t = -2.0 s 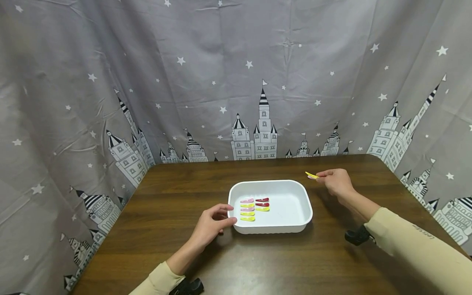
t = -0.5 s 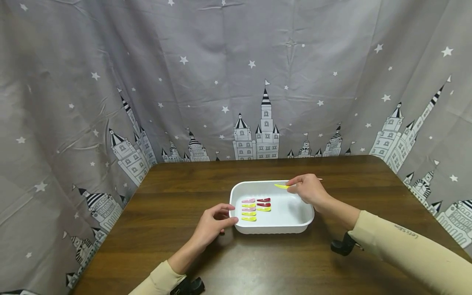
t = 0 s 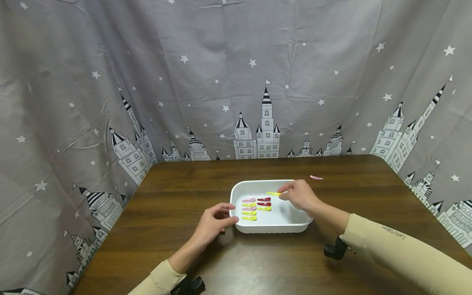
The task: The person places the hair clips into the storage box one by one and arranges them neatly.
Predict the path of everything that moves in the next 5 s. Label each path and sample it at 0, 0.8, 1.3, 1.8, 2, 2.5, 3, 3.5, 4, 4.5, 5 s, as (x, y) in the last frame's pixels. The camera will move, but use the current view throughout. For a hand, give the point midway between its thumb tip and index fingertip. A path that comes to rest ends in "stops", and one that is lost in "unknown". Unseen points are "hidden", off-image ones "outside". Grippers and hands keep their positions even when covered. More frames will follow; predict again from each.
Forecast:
yellow hair clip: (274, 193) (266, 205) (264, 209) (264, 212) stops
right hand: (271, 195) (263, 206) (260, 209) (261, 212) (261, 212) (261, 212) (261, 206) (271, 189) (281, 176) (293, 169) (299, 170)

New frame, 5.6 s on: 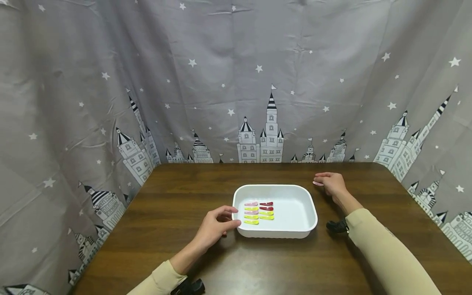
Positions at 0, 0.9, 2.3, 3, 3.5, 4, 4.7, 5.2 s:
right hand: (306, 177) (304, 182) (315, 183) stops

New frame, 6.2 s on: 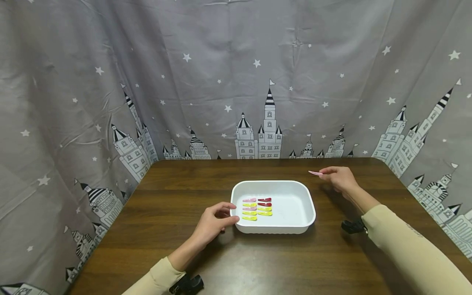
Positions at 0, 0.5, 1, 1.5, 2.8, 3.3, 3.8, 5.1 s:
pink hair clip: (316, 173) (311, 173) (307, 178) (298, 182) (276, 204) (271, 213) (271, 219) (271, 223)
right hand: (310, 174) (306, 174) (302, 179) (294, 183) (271, 204) (268, 213) (267, 218) (268, 224)

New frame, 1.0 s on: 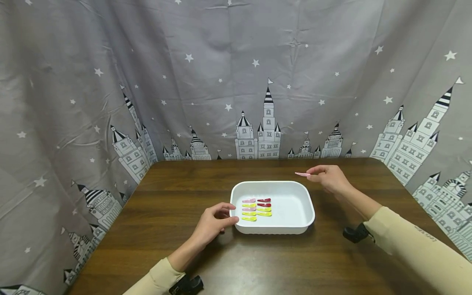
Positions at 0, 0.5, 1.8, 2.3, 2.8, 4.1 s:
pink hair clip: (302, 175) (293, 178) (271, 198) (267, 207) (266, 213) (266, 217)
right hand: (298, 175) (289, 179) (267, 198) (263, 207) (262, 212) (263, 218)

